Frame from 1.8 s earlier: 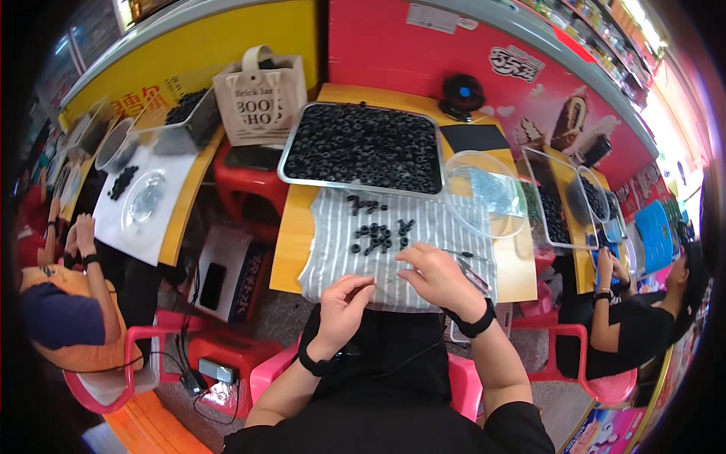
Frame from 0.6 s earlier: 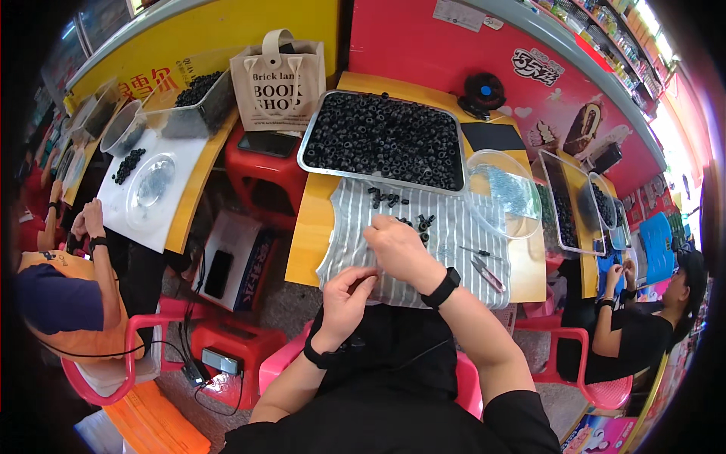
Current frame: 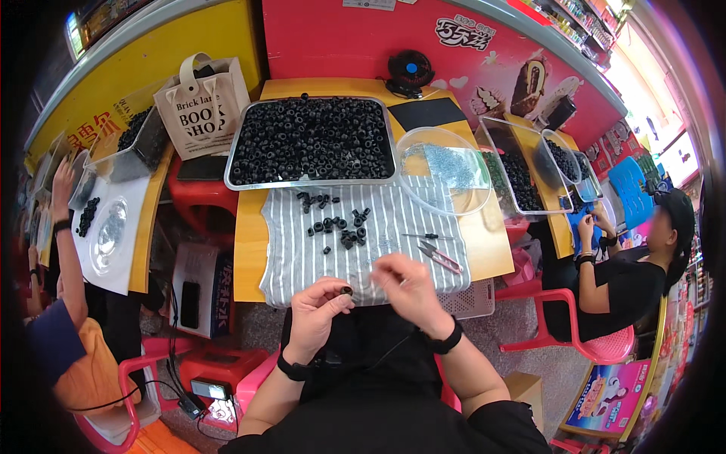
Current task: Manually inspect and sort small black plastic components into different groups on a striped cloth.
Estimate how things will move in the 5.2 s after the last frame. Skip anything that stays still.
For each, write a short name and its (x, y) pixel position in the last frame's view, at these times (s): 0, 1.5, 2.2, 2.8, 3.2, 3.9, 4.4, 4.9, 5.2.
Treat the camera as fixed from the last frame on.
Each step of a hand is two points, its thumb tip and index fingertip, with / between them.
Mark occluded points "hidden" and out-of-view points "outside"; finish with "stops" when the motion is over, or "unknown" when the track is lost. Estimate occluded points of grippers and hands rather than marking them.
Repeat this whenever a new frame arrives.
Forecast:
small black plastic ring: (346, 292) (344, 293) (349, 295) (348, 289) (358, 293) (358, 297) stops
right hand: (376, 273)/(378, 264) (356, 290)/(355, 289) (386, 264)/(387, 261) (373, 259)/(377, 255) (369, 302)/(368, 295) (367, 301)/(368, 297) (366, 302)/(368, 299) stops

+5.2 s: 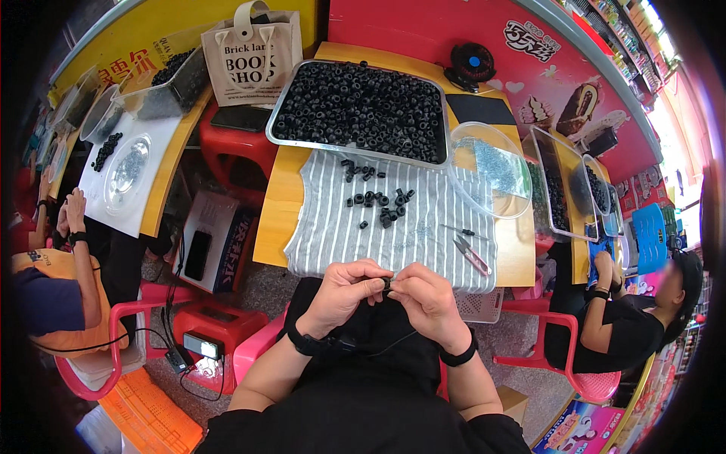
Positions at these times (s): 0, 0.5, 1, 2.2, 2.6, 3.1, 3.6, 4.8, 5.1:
small black plastic ring: (387, 284) (387, 284) (391, 282) (379, 262) (374, 261) (373, 263) (369, 257) (369, 267) (373, 267)
left hand: (381, 283)/(391, 275) (381, 284)/(395, 273) (386, 282)/(402, 268) (367, 255)/(388, 255) (359, 252)/(382, 251) (361, 255)/(379, 255) (353, 249)/(372, 247) (380, 270)/(381, 257) (385, 271)/(384, 259)
right hand: (394, 292)/(398, 287) (386, 294)/(397, 285) (392, 291)/(398, 280) (394, 282)/(397, 276) (398, 278)/(402, 275) (430, 260)/(432, 257) (467, 235)/(469, 232) (398, 296)/(389, 276) (396, 300)/(392, 281)

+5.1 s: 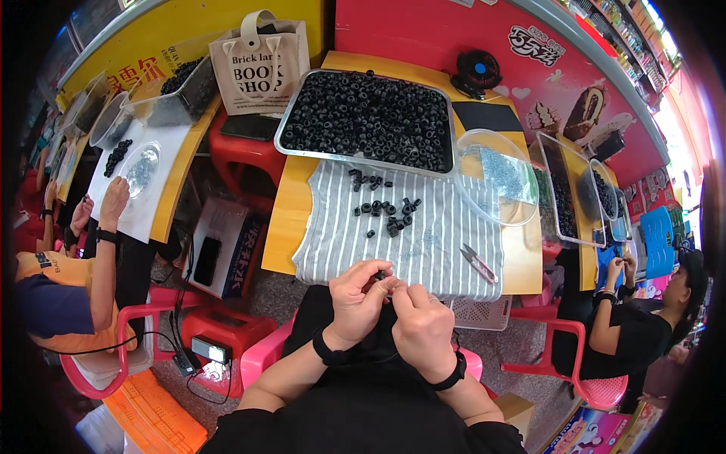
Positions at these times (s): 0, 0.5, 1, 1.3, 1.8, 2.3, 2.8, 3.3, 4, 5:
small black plastic ring: (380, 275) (374, 270) (377, 267) (380, 269) (379, 266) (388, 265) (395, 263) (393, 256) (390, 267) (400, 264)
thin metal pick with black grip: hidden hidden hidden (392, 289) (408, 276) (423, 263) (471, 234) stops
left hand: (392, 278)/(391, 267) (385, 273)/(384, 259) (389, 272)/(387, 257) (391, 270)/(388, 261) (389, 265)/(385, 256) (397, 269)/(395, 254) (399, 272)/(396, 230) (388, 263)/(396, 225) (388, 275)/(397, 256) (378, 265)/(381, 265)
right hand: (403, 307)/(398, 288) (398, 298)/(394, 284) (400, 292)/(393, 279) (399, 288)/(393, 284) (400, 290)/(393, 277) (436, 278)/(430, 269) (421, 261)/(423, 253) (394, 260)/(395, 252) (397, 273)/(396, 263) (396, 280)/(391, 273)

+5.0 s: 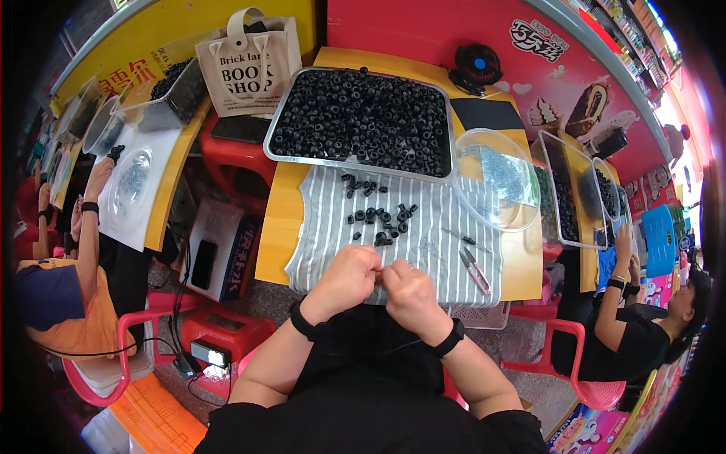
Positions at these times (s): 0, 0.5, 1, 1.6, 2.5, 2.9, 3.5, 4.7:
small black plastic ring: (395, 272) (400, 271) (383, 294) (417, 296) (405, 302) (404, 303) (408, 304) hidden
left hand: (373, 272)/(376, 272) (389, 281)/(397, 276) (372, 279)/(377, 290) (400, 296)/(408, 303) (393, 301)/(400, 299) (393, 301)/(398, 303) (397, 302)/(402, 303) (366, 278)/(375, 274)
right hand: (392, 286)/(386, 280) (398, 278)/(399, 269) (383, 304)/(392, 287) (408, 306)/(414, 294) (396, 311)/(407, 293) (394, 311)/(408, 296) (401, 313)/(412, 302) (400, 237)/(400, 227)

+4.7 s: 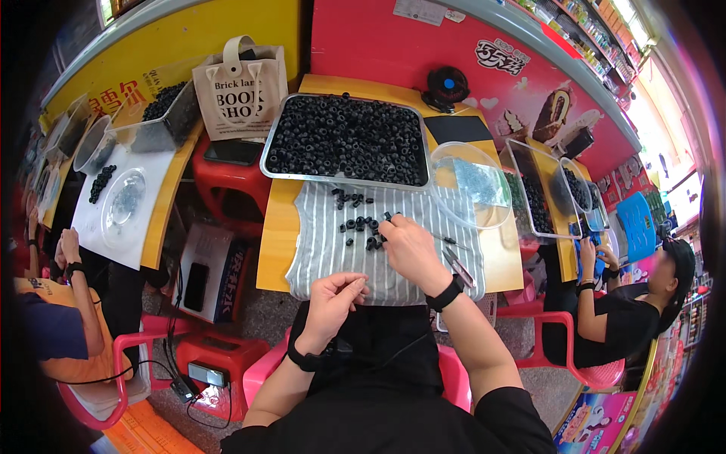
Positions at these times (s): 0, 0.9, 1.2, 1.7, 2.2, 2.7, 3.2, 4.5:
small black plastic ring: hidden (353, 287) (359, 283) (364, 286) (369, 288) (371, 284) (380, 288) (382, 292)
left hand: (360, 282)/(368, 278) (354, 285)/(359, 276) (354, 284)/(360, 273) (361, 294)/(369, 286) (362, 291)/(374, 277) (362, 286)/(373, 273) (370, 290)/(378, 277) (377, 298)/(384, 284)
right hand: (387, 244)/(386, 235) (384, 272)/(385, 267) (379, 277)/(381, 273) (364, 297)/(372, 294) (391, 265)/(393, 258) (377, 255)/(379, 251) (390, 292)/(387, 285) (380, 301)/(390, 297)

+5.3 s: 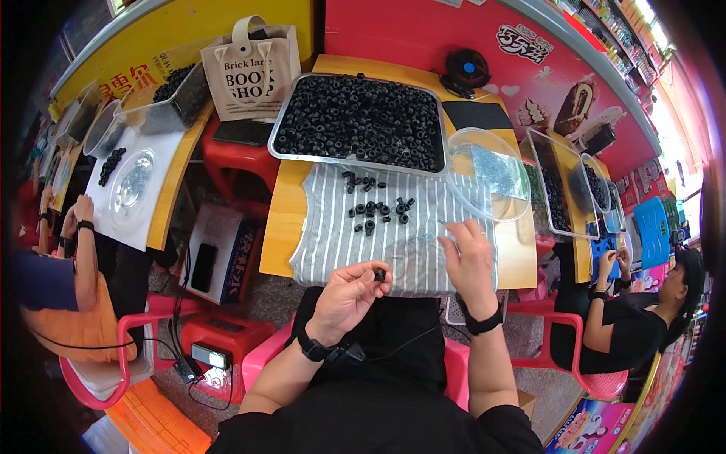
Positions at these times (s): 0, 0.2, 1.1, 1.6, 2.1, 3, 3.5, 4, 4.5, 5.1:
small black plastic ring: (379, 275) (379, 271) (372, 262) (373, 263) (373, 261) (380, 266) (389, 253) (376, 265) hidden hidden
thin metal pick with black grip: hidden hidden (383, 268) hidden hidden (471, 225) stops
left hand: (370, 272)/(388, 266) (368, 269)/(385, 262) (369, 265)/(378, 254) (376, 268)/(379, 256) (376, 266)/(379, 255) (373, 267)/(385, 249) (380, 265)/(392, 227) (374, 269)/(389, 240) (428, 294)/(428, 265) (420, 295)/(421, 269)
right hand: (445, 241)/(448, 238) (462, 238)/(460, 234) (397, 292)/(390, 271) (386, 293)/(388, 280) (385, 288)/(384, 272) (400, 272)/(397, 258) (388, 258)/(388, 248) (386, 272)/(382, 262) (379, 280)/(374, 267) (373, 291)/(370, 281)

